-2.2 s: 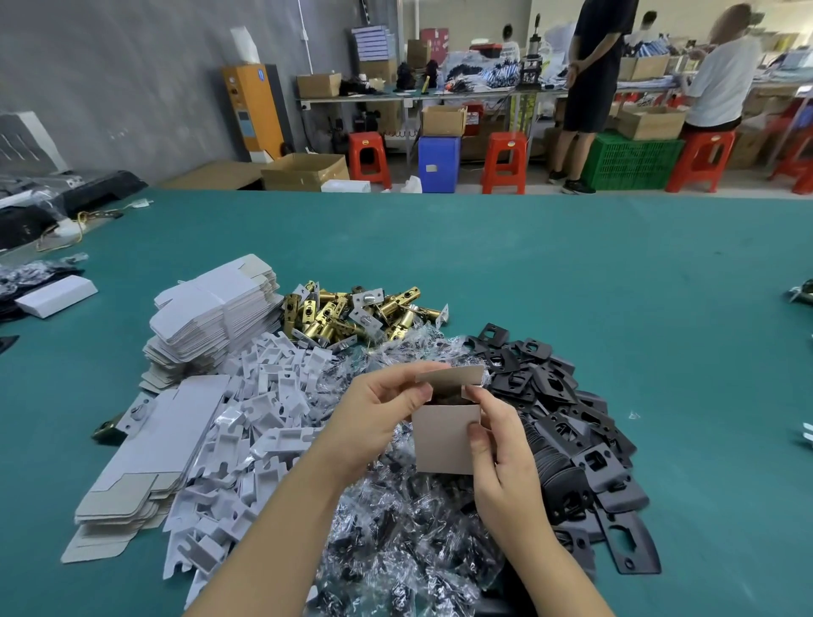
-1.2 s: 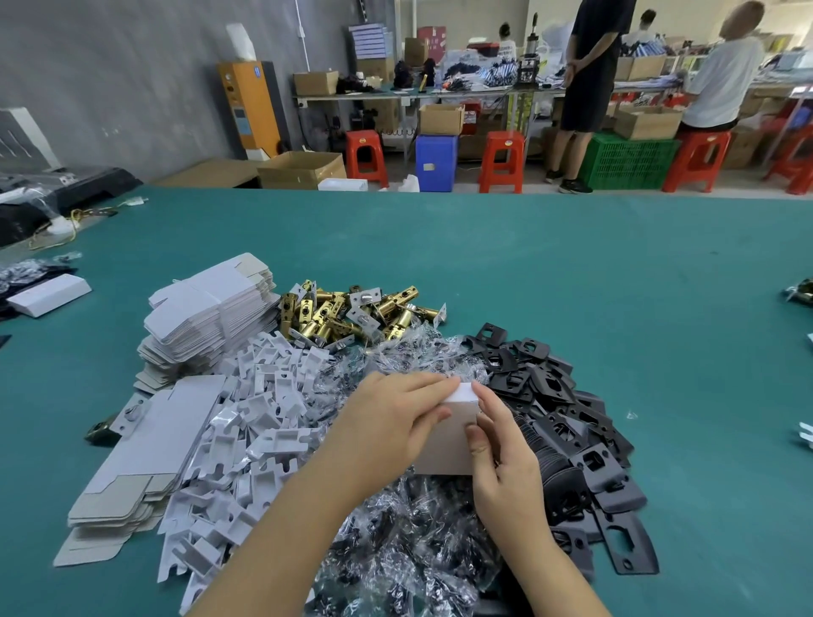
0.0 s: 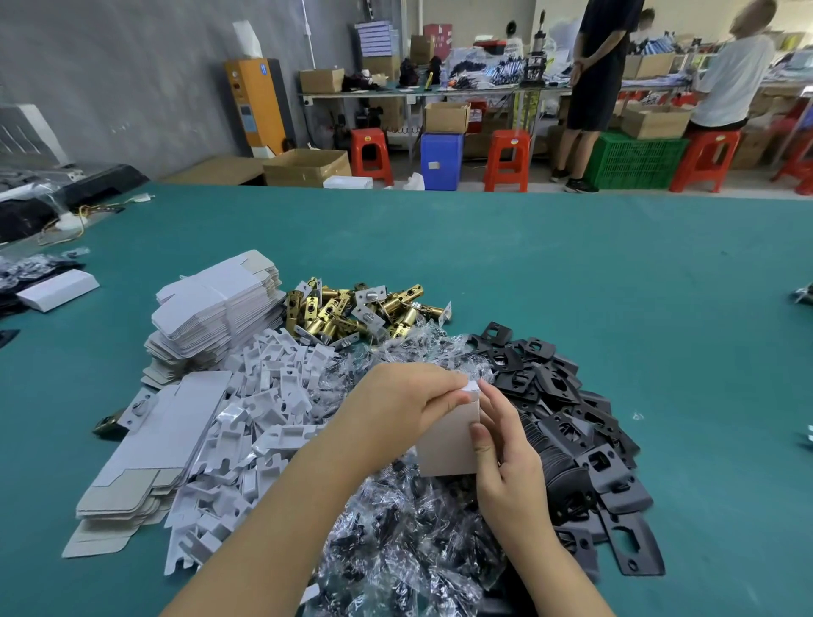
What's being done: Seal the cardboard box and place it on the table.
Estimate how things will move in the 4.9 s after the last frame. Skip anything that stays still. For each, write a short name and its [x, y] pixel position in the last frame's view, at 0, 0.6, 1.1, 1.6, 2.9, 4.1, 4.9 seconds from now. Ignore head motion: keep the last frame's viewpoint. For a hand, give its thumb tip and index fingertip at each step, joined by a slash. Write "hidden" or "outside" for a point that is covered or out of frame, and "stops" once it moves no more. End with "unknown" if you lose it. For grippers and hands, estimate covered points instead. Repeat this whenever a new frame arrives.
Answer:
small white cardboard box: [448, 435] [447, 432] [450, 432] [449, 432] [453, 433] [480, 289] [470, 291]
left hand: [464, 390]/[469, 378] [443, 392]/[475, 373] [452, 394]/[482, 372] [427, 397]/[474, 375] [450, 408]/[480, 370] [463, 310]/[475, 285] [459, 304]/[474, 281]
right hand: [475, 427]/[479, 380] [477, 428]/[480, 379] [481, 429]/[487, 379] [478, 428]/[482, 378] [482, 425]/[478, 392] [484, 411]/[478, 381] [475, 414]/[461, 396]

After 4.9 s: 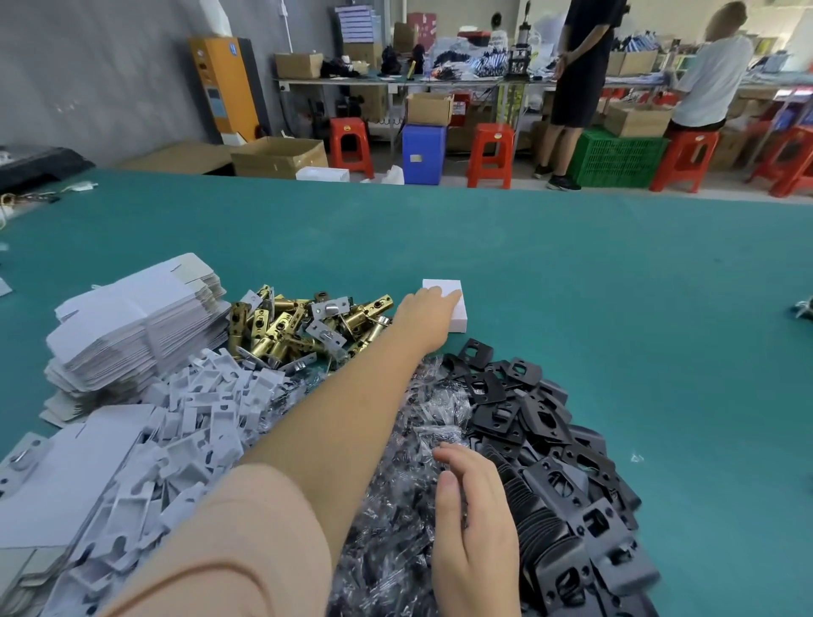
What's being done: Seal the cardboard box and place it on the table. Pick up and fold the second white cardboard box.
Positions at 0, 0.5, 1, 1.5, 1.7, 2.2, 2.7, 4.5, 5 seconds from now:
white folding cardboard box: [66, 494] [66, 494] [66, 494] [66, 494] [79, 477] [77, 466] [142, 338] hidden hidden
left hand: [434, 318]/[451, 291] [301, 426]/[303, 396] [113, 433]/[141, 417] [111, 457]/[112, 441] [111, 458]/[110, 444] [69, 449]/[79, 457] [93, 365]/[106, 359] unknown
right hand: [446, 473]/[429, 451] [408, 492]/[408, 469] [412, 495]/[415, 475] [410, 486]/[411, 466] [410, 485]/[410, 466] stops

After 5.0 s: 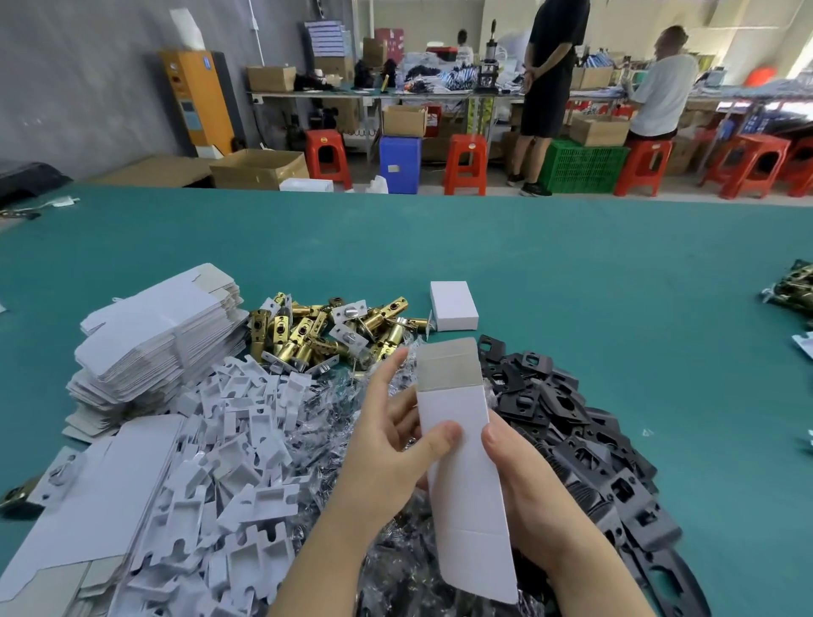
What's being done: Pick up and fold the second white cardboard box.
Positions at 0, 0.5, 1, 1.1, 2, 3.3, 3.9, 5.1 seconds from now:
white folding cardboard box: hidden hidden [419, 449] [419, 454] [434, 483] [433, 501] [429, 507] [424, 522]

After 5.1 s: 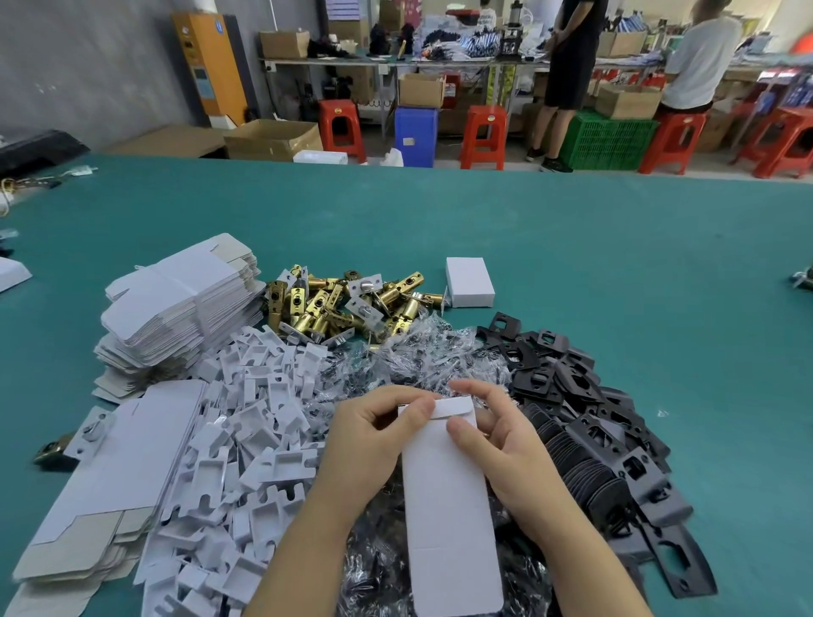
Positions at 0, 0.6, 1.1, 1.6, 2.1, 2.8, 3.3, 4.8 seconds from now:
white folding cardboard box: [447, 483] [445, 490] [449, 489] [452, 496] [452, 498] [463, 495] [467, 498] [443, 364]
left hand: [428, 400]/[439, 398] [417, 401]/[435, 405] [418, 398]/[438, 396] [415, 411]/[443, 395] [414, 413]/[441, 393] [447, 424]/[457, 385] [455, 430]/[466, 385] [434, 402]/[438, 384]
right hand: [445, 420]/[448, 386] [440, 431]/[437, 384] [436, 449]/[435, 388] [435, 455]/[435, 386] [434, 455]/[435, 380] [447, 441]/[445, 373] [447, 437]/[451, 369] [459, 412]/[460, 374]

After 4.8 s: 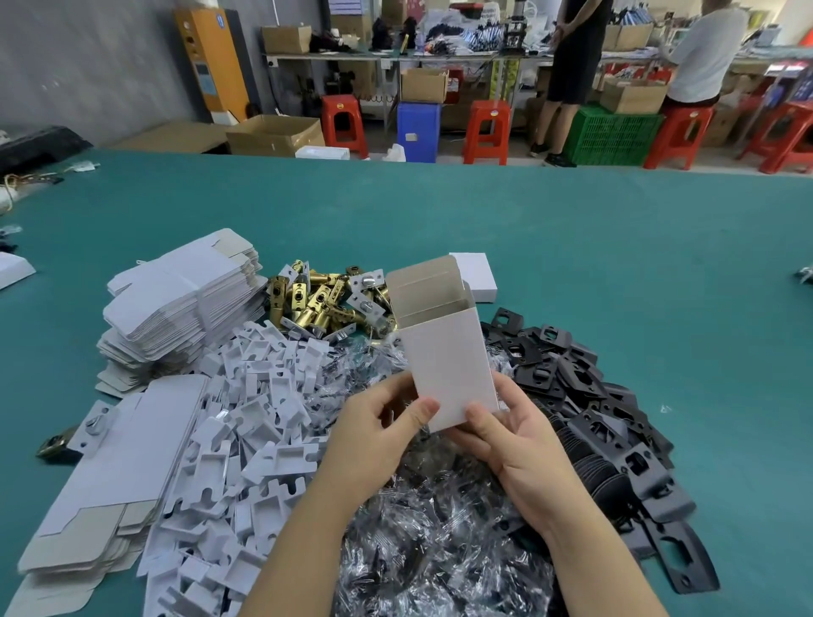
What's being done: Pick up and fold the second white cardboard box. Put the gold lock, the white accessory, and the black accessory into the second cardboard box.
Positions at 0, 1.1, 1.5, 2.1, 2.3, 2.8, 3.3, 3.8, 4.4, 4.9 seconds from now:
white folding cardboard box: [445, 359] [508, 361] [504, 361] [502, 362] [500, 361] [494, 364] [475, 365] [468, 368] [468, 375] [465, 379]
gold lock latch: hidden hidden hidden [435, 270] [421, 350] [403, 385] [404, 394] [393, 277] [448, 307] [458, 321]
left hand: [435, 396]/[439, 379] [450, 282]/[443, 279] [435, 295]/[432, 294] [430, 259]/[432, 271] [409, 366]/[401, 364] [407, 340]/[411, 331] [427, 359]/[418, 362] [379, 238]/[393, 230] [443, 274]/[449, 269] [467, 310]/[480, 308]
right hand: [460, 407]/[462, 369] [498, 380]/[505, 365] [494, 380]/[503, 364] [493, 380]/[502, 365] [494, 380]/[499, 366] [487, 382]/[493, 366] [473, 388]/[482, 357] [467, 392]/[474, 355] [472, 394]/[469, 353] [470, 400]/[466, 354]

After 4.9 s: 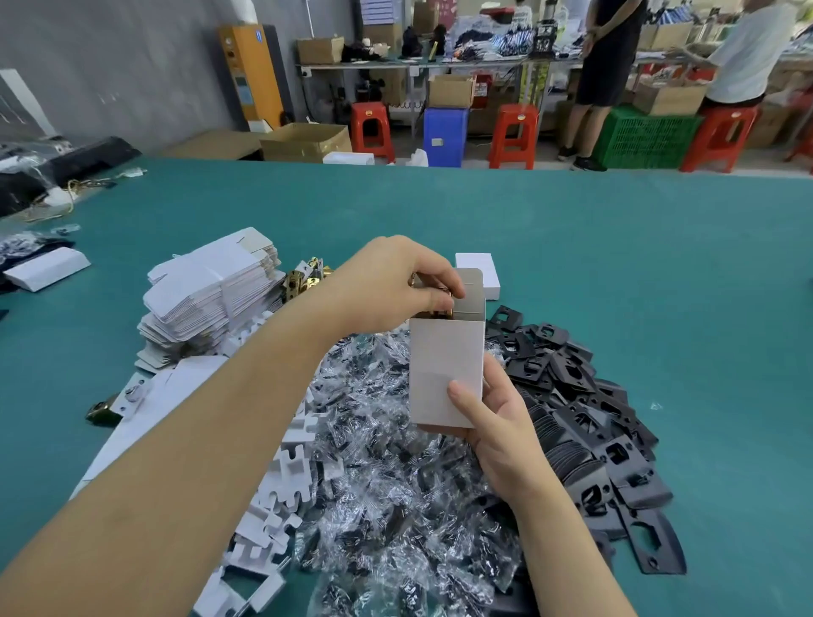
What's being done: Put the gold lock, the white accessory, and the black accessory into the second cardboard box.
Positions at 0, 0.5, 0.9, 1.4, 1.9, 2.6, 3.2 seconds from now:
white folding cardboard box: [447, 363] [439, 366] [426, 374] [423, 374] [427, 371] [436, 370] [435, 371]
white plastic accessory: hidden hidden hidden hidden hidden [399, 306] [426, 313]
left hand: [449, 299]/[460, 298] [424, 314]/[427, 329] [318, 315]/[323, 321] [315, 369]/[323, 350] [338, 313]/[349, 317] [405, 335]/[425, 304] [413, 292]/[421, 303]
right hand: [449, 381]/[451, 341] [441, 385]/[445, 349] [426, 395]/[438, 356] [423, 393]/[439, 358] [429, 394]/[440, 357] [438, 389]/[443, 358] [437, 389]/[440, 360]

